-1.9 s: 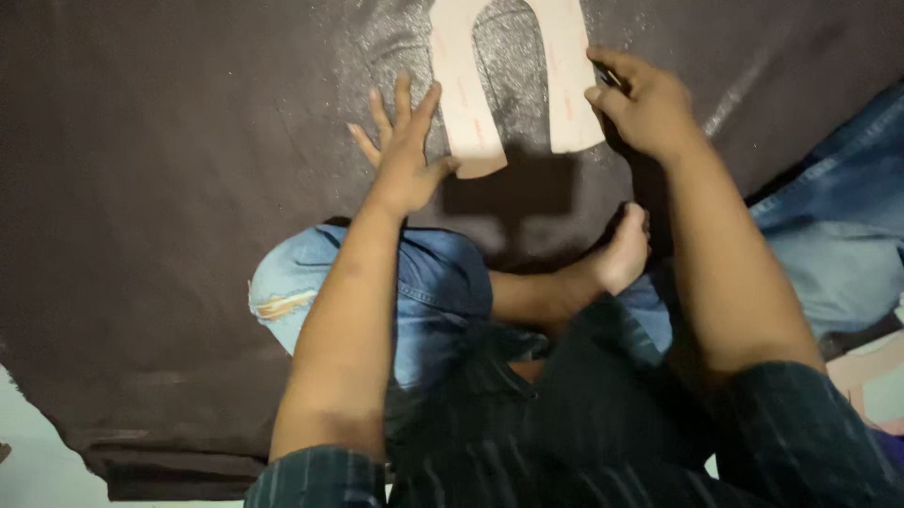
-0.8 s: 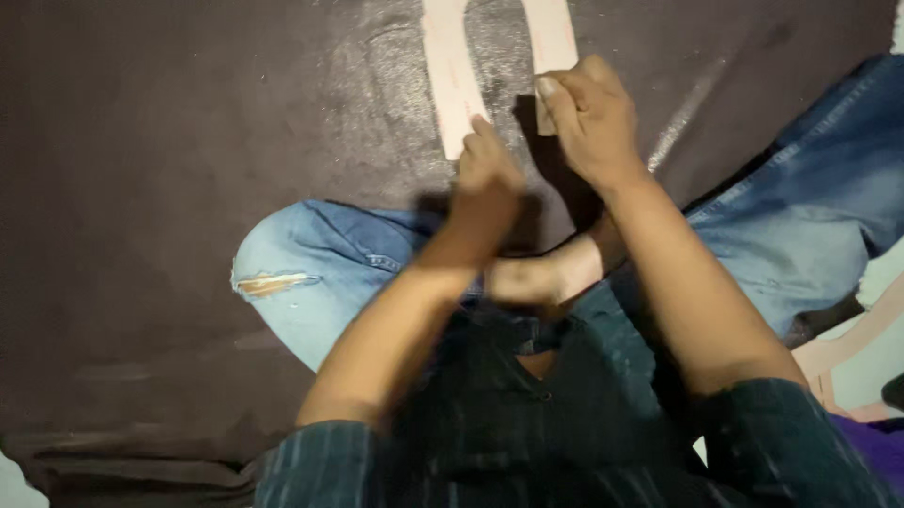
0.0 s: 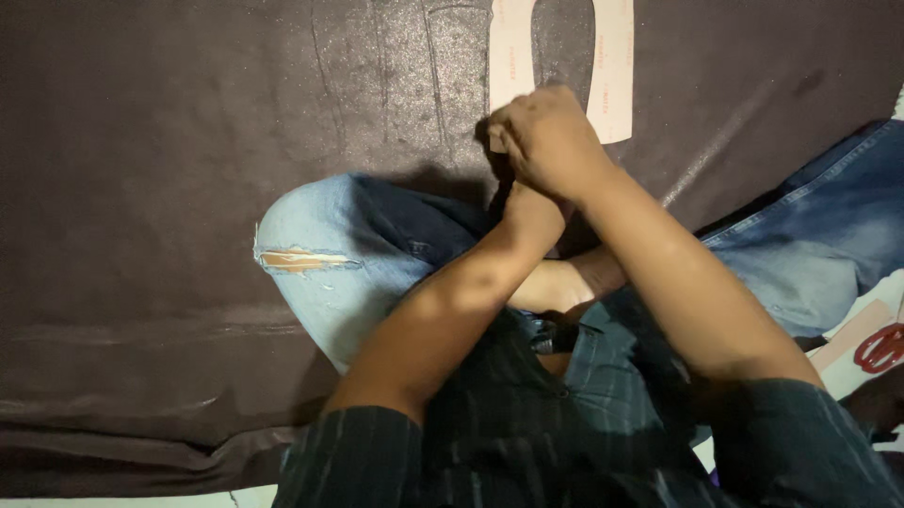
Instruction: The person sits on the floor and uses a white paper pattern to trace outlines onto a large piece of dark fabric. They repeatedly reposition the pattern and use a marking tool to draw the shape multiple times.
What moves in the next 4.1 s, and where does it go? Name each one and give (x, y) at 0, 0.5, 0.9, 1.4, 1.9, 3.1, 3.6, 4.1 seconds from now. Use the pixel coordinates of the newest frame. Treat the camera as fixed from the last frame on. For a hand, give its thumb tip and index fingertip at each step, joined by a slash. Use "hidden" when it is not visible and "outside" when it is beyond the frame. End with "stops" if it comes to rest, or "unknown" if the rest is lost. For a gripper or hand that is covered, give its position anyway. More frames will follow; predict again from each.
U-shaped white paper pattern marked 40: (614, 49) (619, 49) (626, 47) (628, 45) (636, 25) (631, 35) (638, 24) (641, 1)
marking pen: (496, 127) (497, 127) (505, 132) (506, 77) (520, 4) (518, 18) outside outside
left hand: (575, 180)/(554, 151) (573, 191)/(557, 175) (570, 168)/(557, 154) (558, 145)/(553, 140) (547, 94)/(536, 62) (552, 122)/(541, 114) (553, 108)/(540, 75) (552, 108)/(535, 49)
right hand: (499, 135)/(499, 134) (504, 128)/(503, 126) (513, 137)/(518, 132) (510, 82)/(508, 83) (524, 14)/(521, 15) (523, 27)/(518, 22) outside outside

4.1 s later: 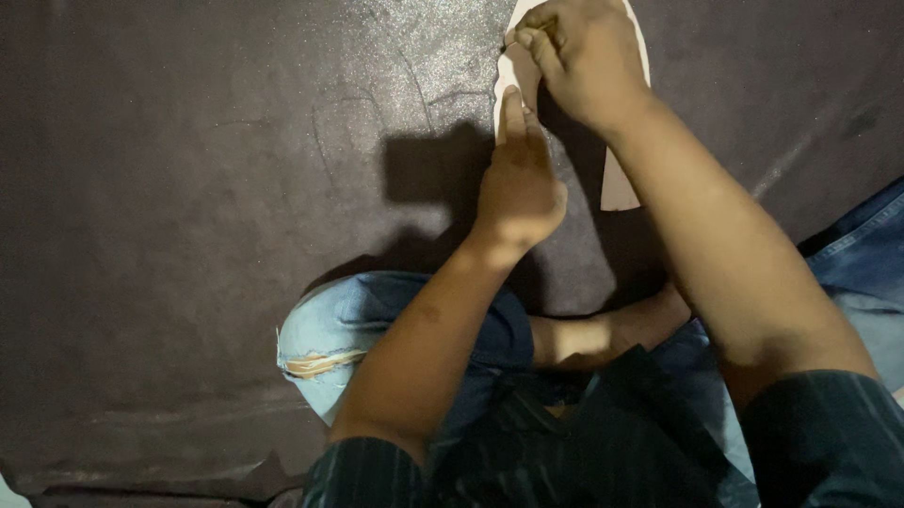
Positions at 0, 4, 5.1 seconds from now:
U-shaped white paper pattern marked 40: (638, 63) (628, 110) (608, 119)
marking pen: (520, 34) hidden (652, 204)
left hand: (550, 173)/(528, 117) (524, 173)/(519, 112) (520, 228)/(507, 112)
right hand: (525, 39)/(531, 40) (671, 69)/(667, 64) (657, 213)/(647, 204)

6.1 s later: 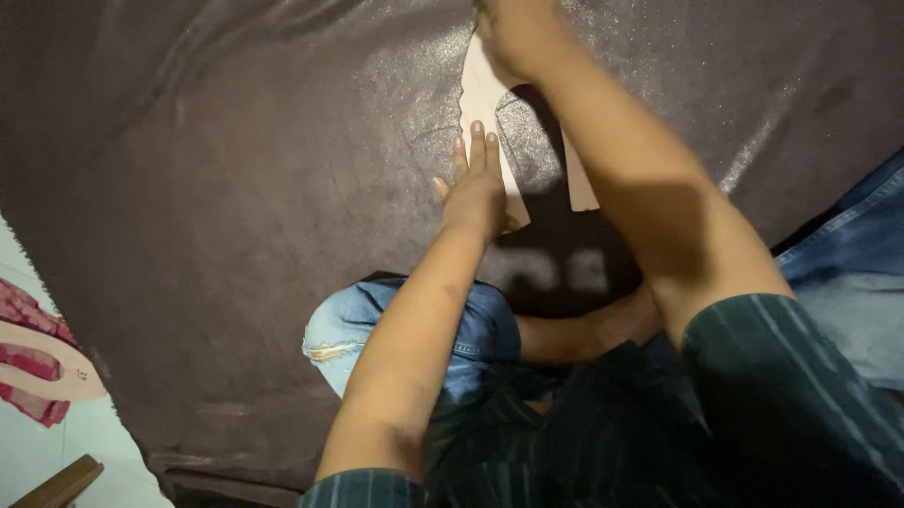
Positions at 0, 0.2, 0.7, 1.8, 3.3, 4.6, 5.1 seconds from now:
U-shaped white paper pattern marked 40: (483, 92) (569, 76) (579, 122) (580, 126) stops
marking pen: (591, 85) (596, 90) (607, 104) (609, 208) (587, 217) (641, 197) (580, 216)
right hand: (469, 19)/(474, 13) (450, 59)/(454, 53) (614, 100)/(616, 94) (611, 211)/(610, 204) (590, 223)/(589, 216) (637, 202)/(637, 197) (585, 221)/(584, 215)

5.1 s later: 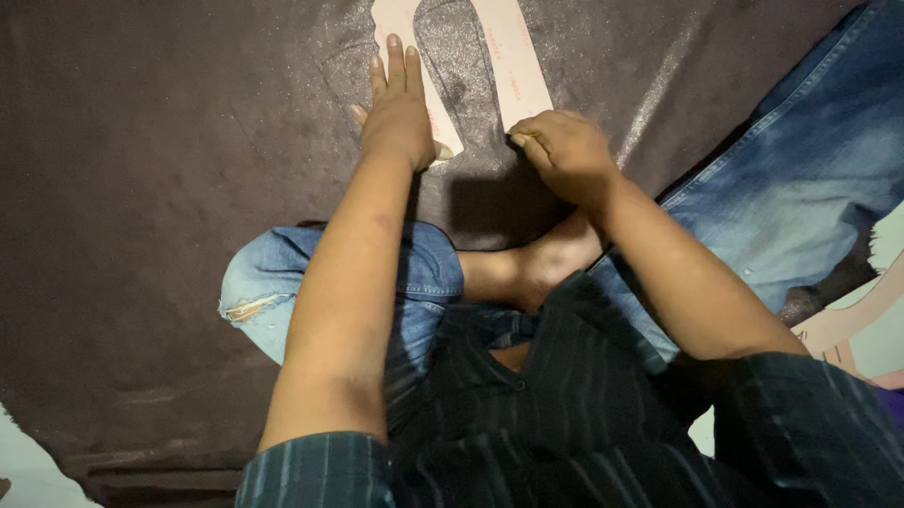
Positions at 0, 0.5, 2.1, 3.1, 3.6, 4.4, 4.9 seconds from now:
U-shaped white paper pattern marked 40: (508, 42) (507, 32) (513, 82) (400, 14) (400, 11) (399, 11) (505, 16)
marking pen: (514, 134) (508, 86) outside outside outside (424, 33) (419, 60)
right hand: (520, 138)/(518, 133) (510, 99)/(507, 93) (484, 3)/outside unknown

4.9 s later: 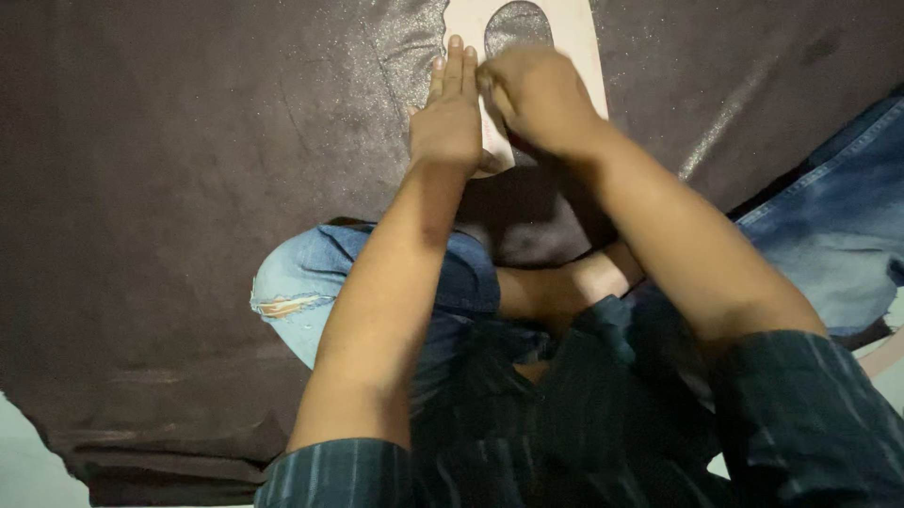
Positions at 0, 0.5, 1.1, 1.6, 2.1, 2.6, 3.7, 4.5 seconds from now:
U-shaped white paper pattern marked 40: (576, 40) (584, 38) (576, 47) (576, 50) (579, 56) stops
marking pen: (486, 73) (480, 43) (496, 106) (503, 101) (522, 150) (526, 166) (502, 175) (518, 167)
right hand: (490, 83)/(491, 78) (486, 54)/(485, 51) (504, 113)/(498, 108) (513, 112)/(508, 101) (530, 151)/(526, 145) (536, 172)/(534, 165) (511, 180)/(508, 173) (528, 172)/(523, 166)

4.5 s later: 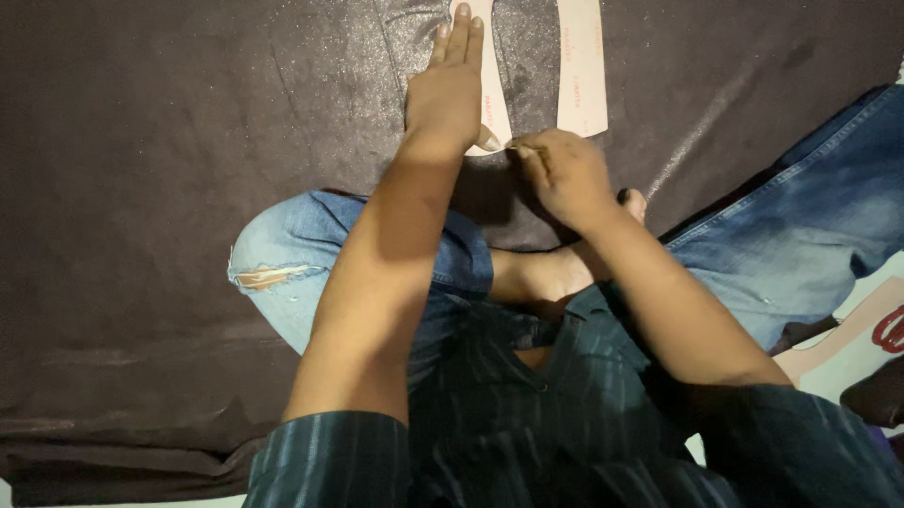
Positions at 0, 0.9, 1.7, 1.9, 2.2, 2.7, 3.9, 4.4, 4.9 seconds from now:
marking pen: (514, 147) (521, 140) (476, 144) (467, 144) (467, 146) (466, 72) (611, 151) (610, 148) (579, 88)
left hand: (475, 149)/(469, 24) (481, 148)/(475, 17) (543, 172)/(544, 134) (542, 176)/(542, 139) (541, 180)/(539, 145) (533, 177)/(528, 142) outside unknown
right hand: (524, 152)/(520, 145) (530, 145)/(529, 138) (489, 150)/(484, 146) (478, 147)/(474, 143) (475, 148)/(471, 144) (473, 82)/(469, 79) (639, 145)/(614, 143) (622, 143)/(605, 130) (542, 117)/(592, 78)

